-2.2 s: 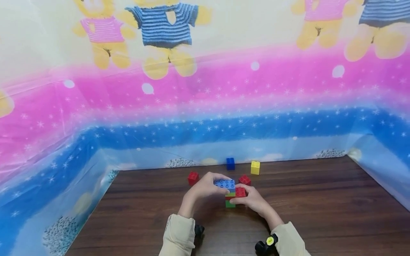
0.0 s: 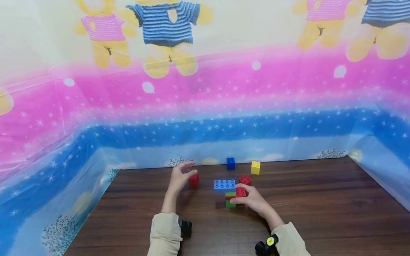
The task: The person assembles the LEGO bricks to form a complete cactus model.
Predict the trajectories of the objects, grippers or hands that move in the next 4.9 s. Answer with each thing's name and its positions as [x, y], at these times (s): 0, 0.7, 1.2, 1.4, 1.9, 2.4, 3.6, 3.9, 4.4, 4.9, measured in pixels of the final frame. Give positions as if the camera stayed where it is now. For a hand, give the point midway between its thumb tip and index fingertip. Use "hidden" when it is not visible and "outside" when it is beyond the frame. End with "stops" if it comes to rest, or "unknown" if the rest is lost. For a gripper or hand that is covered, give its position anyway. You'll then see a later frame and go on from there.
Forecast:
red square brick: [194, 179] [194, 177] [193, 177] [193, 177] [193, 173] [196, 172] [207, 173] [210, 176] [212, 178] [214, 178]

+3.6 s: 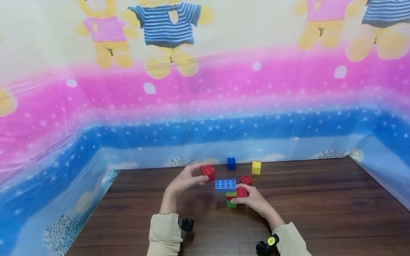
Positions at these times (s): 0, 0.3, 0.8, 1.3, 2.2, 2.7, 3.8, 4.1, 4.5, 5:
red square brick: [208, 174] [211, 176] [213, 178] stops
left hand: [206, 169] [209, 171] [211, 172] [213, 173] [216, 176] stops

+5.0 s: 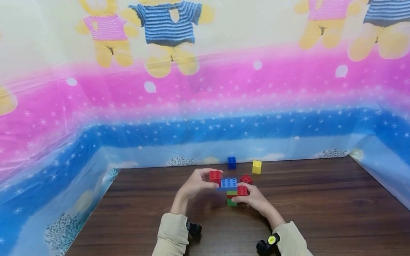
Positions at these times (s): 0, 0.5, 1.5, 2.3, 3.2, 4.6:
green and red brick cactus model: [233, 196] [233, 196] [233, 196] [233, 196] [227, 195] [225, 195]
red square brick: [215, 177] [216, 177] [216, 177] [215, 176] [208, 175] [207, 175]

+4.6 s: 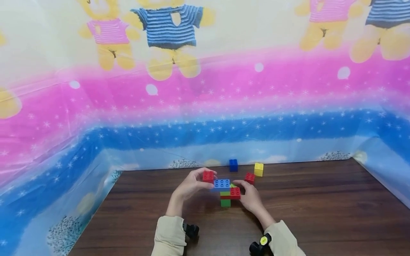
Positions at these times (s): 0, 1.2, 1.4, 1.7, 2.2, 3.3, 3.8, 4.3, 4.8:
lime green square brick: [233, 186] [236, 187] [237, 188] [242, 189] [244, 184] [239, 190] stops
right hand: [229, 184] [232, 184] [232, 184] [234, 186] [237, 180] [231, 185] stops

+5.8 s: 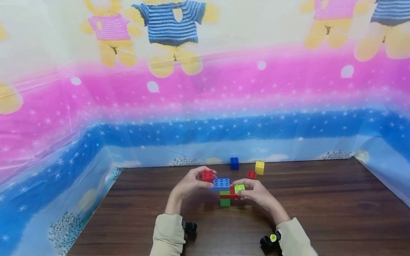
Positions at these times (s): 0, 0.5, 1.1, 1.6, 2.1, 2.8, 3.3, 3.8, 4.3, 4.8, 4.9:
right hand: [230, 186] [230, 185] [230, 185] [230, 185] [230, 185] [233, 181] [247, 169] stops

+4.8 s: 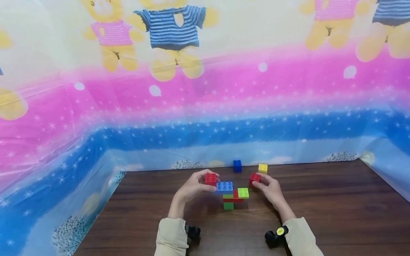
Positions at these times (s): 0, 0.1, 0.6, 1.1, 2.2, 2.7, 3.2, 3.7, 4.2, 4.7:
red square brick: [255, 179] [255, 179] [257, 179] [262, 182] [255, 184] [252, 186] stops
right hand: [249, 175] [250, 174] [252, 174] [255, 177] [248, 180] [244, 182] [242, 183] stops

